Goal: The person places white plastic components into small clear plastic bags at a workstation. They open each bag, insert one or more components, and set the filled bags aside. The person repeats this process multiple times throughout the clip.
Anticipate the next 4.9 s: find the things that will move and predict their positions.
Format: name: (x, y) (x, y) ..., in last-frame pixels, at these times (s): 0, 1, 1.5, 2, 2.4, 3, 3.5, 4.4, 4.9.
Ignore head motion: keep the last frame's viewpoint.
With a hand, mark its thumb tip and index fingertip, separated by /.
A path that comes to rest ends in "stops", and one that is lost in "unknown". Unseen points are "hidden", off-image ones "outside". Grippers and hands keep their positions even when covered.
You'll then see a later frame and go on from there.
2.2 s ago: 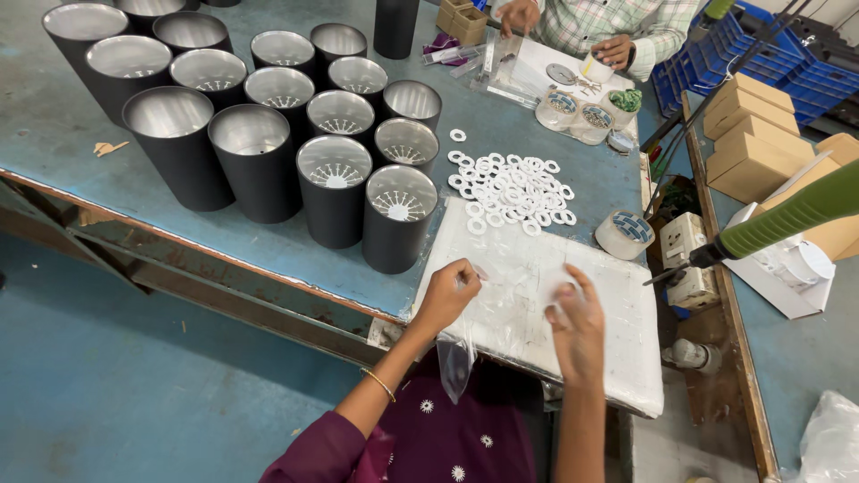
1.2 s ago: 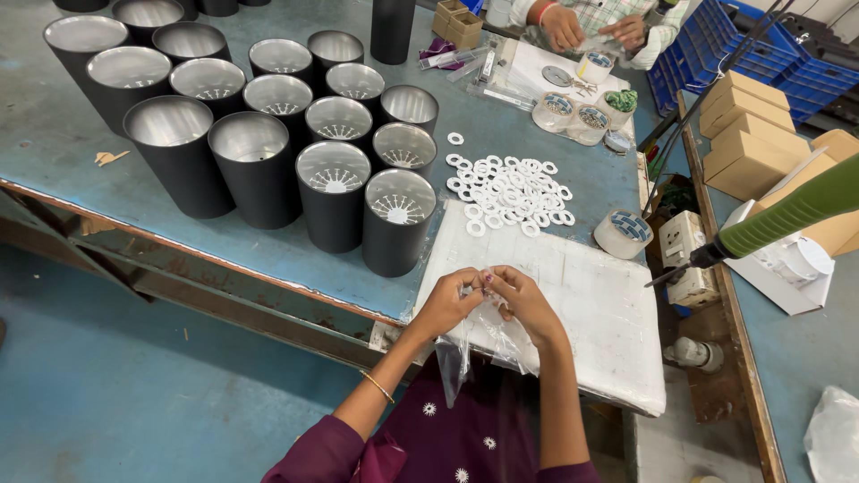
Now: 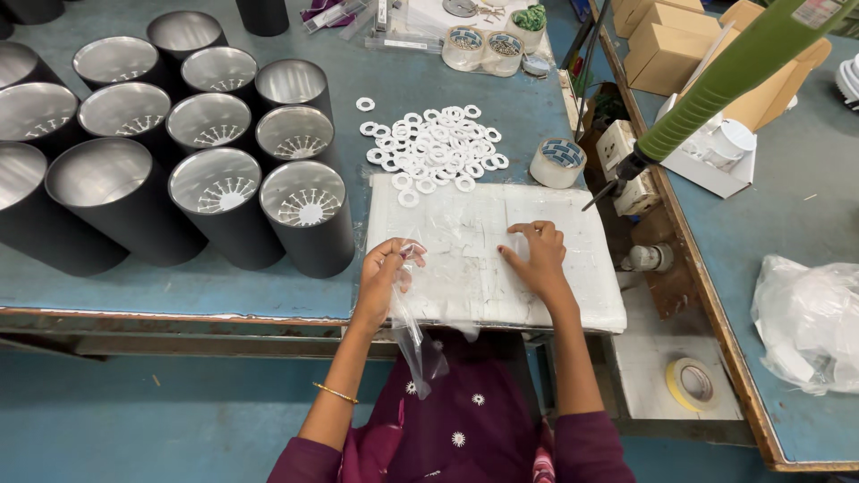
crumpled clear plastic wrappers: (412, 333) (491, 343) (431, 348) (454, 398) (499, 436) outside outside (415, 359) (400, 354)
clear plastic strip of bagged discs: hidden hidden hidden hidden outside (778, 309) (652, 276) (466, 331) (449, 339)
left hand: (400, 255)/(417, 253) (462, 332)/(462, 277) (422, 322)/(437, 318) (456, 370)/(466, 373) (494, 438)/(530, 397) outside (629, 472)/outside (437, 342)/(437, 324) (424, 338)/(422, 322)
right hand: (502, 253)/(511, 233) (509, 336)/(511, 317) (560, 398)/(552, 361) (804, 325)/(849, 316) outside unknown

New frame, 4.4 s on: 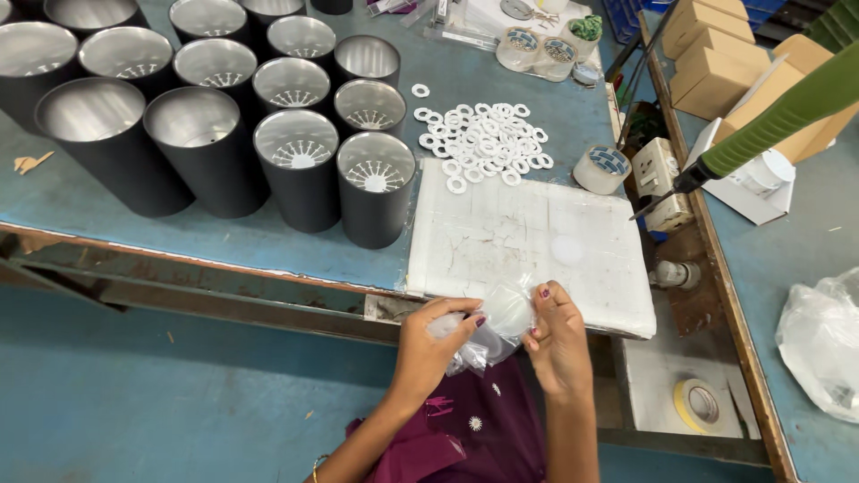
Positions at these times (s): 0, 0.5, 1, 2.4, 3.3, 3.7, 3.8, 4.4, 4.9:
crumpled clear plastic wrappers: (454, 335) (439, 329) (441, 309) (421, 360) (389, 344) (447, 356) (448, 355) (425, 354) (427, 352)
clear plastic strip of bagged discs: (505, 315) (487, 321) (477, 336) (445, 269) stops
left hand: (478, 321)/(478, 305) (464, 317)/(464, 302) (470, 304)/(471, 295) (436, 345)/(433, 335) (412, 322)/(417, 331) (465, 348)/(462, 336) (463, 345)/(461, 336) (448, 334)/(451, 334) (450, 333)/(453, 335)
right hand: (544, 291)/(543, 302) (531, 295)/(523, 307) (515, 306)/(508, 320) (499, 327)/(484, 332) (476, 333)/(457, 341) (477, 331)/(457, 340) (476, 331)/(456, 339) (467, 337)/(460, 332) (464, 338)/(460, 329)

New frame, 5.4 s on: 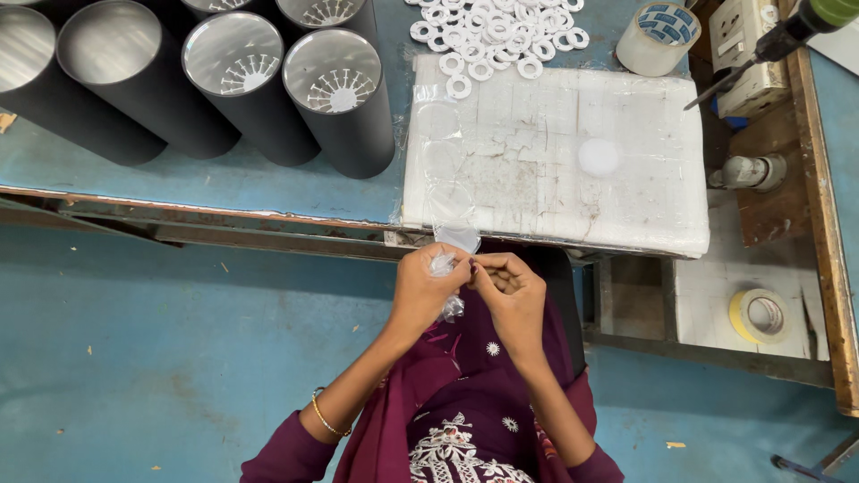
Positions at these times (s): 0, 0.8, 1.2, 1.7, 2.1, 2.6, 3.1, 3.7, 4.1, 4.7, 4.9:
left hand: (469, 262)/(469, 264) (475, 270)/(468, 266) (475, 266)/(472, 266) (469, 270)/(467, 266) (466, 268)/(464, 264) (471, 266)/(465, 261) (475, 264)/(465, 257) (467, 253)/(460, 245) (466, 242)/(473, 243) (451, 254)/(456, 241) (450, 261)/(455, 241)
right hand: (477, 267)/(474, 260) (484, 268)/(478, 261) (487, 266)/(477, 260) (481, 273)/(475, 258) (480, 273)/(473, 257) (481, 270)/(473, 255) (484, 268)/(476, 254) (476, 251)/(475, 246) (479, 251)/(477, 238) (481, 247)/(471, 246) (479, 248)/(470, 249)

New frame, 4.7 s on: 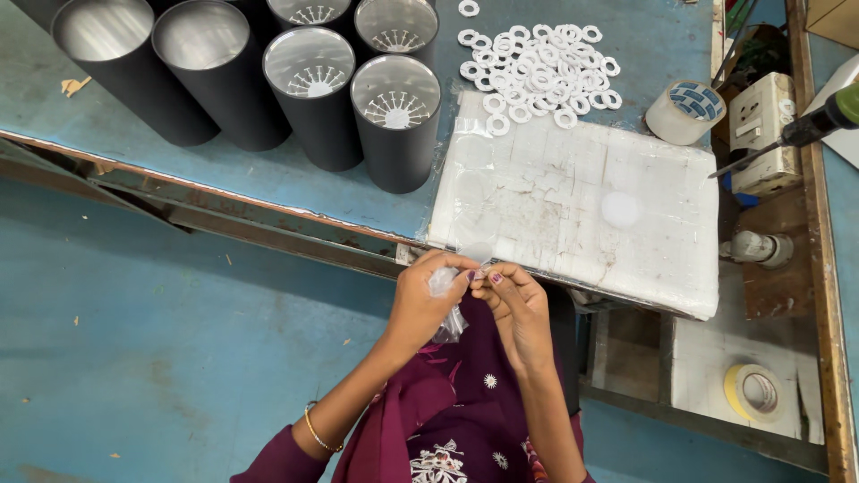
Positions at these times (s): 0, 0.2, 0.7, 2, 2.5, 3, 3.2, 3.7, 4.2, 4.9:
crumpled clear plastic wrappers: (444, 295) (444, 299) (445, 301) (450, 316) (452, 317) (451, 312) (454, 312) (463, 306) (439, 301) (391, 329)
clear plastic strip of bagged discs: (472, 221) (472, 223) (472, 221) (472, 223) (474, 224) (473, 226) (474, 227) (475, 227) (473, 229) (461, 278)
left hand: (467, 277)/(473, 266) (467, 284)/(474, 266) (468, 287)/(475, 267) (469, 293)/(479, 275) (471, 295)/(481, 277) (475, 296)/(480, 278) (481, 295)/(481, 281) (480, 304)/(476, 290) (456, 281)/(463, 281) (405, 307)/(413, 313)
right hand: (496, 276)/(487, 274) (495, 277)/(485, 276) (493, 279)/(482, 278) (493, 285)/(482, 281) (492, 287)/(483, 282) (491, 289)/(484, 285) (490, 291)/(484, 286) (487, 302)/(485, 297) (496, 287)/(485, 285) (482, 285)/(475, 273)

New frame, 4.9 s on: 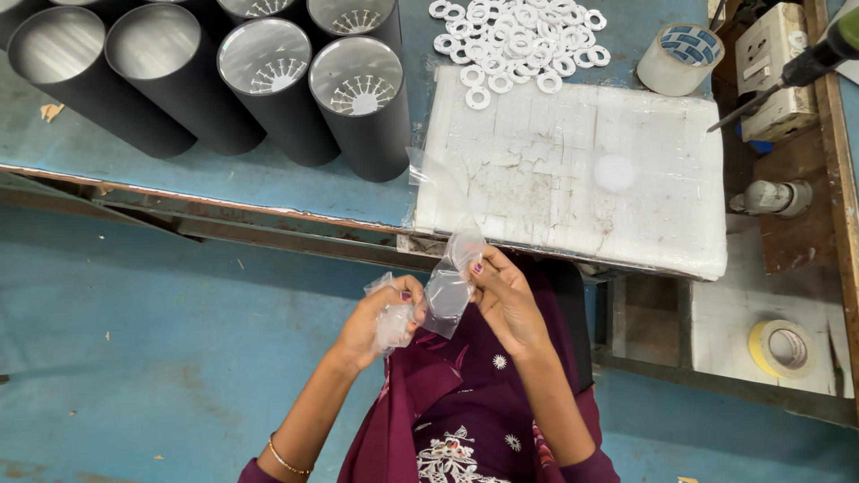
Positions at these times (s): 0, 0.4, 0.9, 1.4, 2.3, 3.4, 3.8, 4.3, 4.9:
crumpled clear plastic wrappers: (391, 319) (391, 285) (402, 284) (412, 284) (427, 294) (435, 311) (447, 307) (462, 305) (455, 316)
clear plastic strip of bagged discs: (456, 262) (456, 267) (458, 265) (462, 271) (478, 284) (498, 289) (486, 279) (483, 273) (495, 271)
left hand: (403, 296)/(411, 301) (413, 261)/(430, 256) (428, 266)/(436, 263) (433, 266)/(438, 260) (444, 279)/(456, 277) (462, 295)/(478, 282) (468, 290)/(475, 288) (480, 292)/(479, 282) (476, 297)/(475, 283)
right hand: (478, 266)/(470, 255) (473, 275)/(465, 257) (473, 281)/(466, 267) (477, 291)/(467, 274) (500, 316)/(488, 299) (501, 296)/(494, 274) (495, 289)/(516, 277) (485, 301)/(491, 287) (496, 295)/(488, 294)

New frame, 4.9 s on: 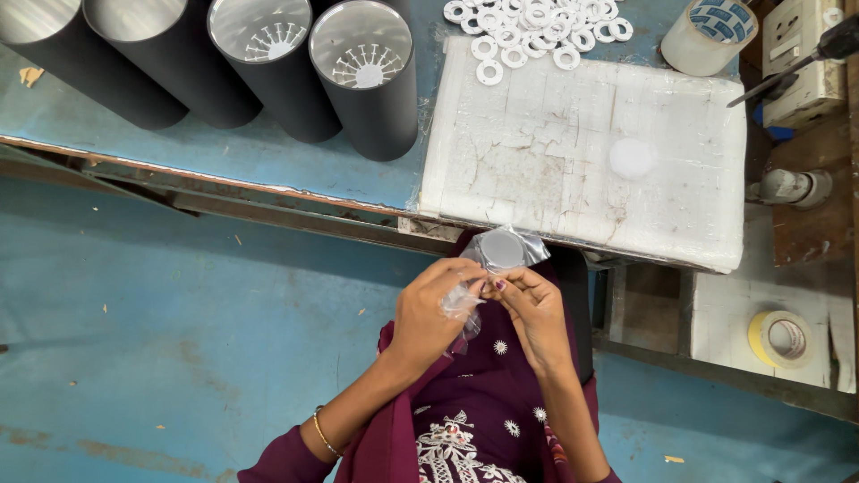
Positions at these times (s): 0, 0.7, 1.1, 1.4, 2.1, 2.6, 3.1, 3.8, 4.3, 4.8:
crumpled clear plastic wrappers: (459, 303) (462, 310) (481, 323) (475, 314) (476, 307) (473, 294) (484, 289) (500, 306) (488, 309) (458, 308)
clear plastic strip of bagged discs: (501, 258) (520, 264) (521, 261) (523, 262) (523, 271) (518, 270) (517, 262) (514, 293) (504, 302) (504, 312)
left hand: (480, 284)/(480, 270) (483, 297)/(484, 276) (486, 302)/(495, 276) (491, 294)/(492, 279) (494, 304)/(489, 288) (498, 293)/(497, 289) (506, 288)/(502, 288) (517, 314)/(505, 288) (499, 311)/(495, 302) (486, 299)/(481, 306)
right hand: (501, 282)/(491, 279) (501, 287)/(493, 280) (506, 287)/(502, 275) (507, 287)/(502, 280) (501, 295)/(498, 288) (521, 300)/(513, 294) (520, 284)/(517, 291) (531, 286)/(517, 291) (515, 288)/(513, 294) (525, 283)/(524, 281)

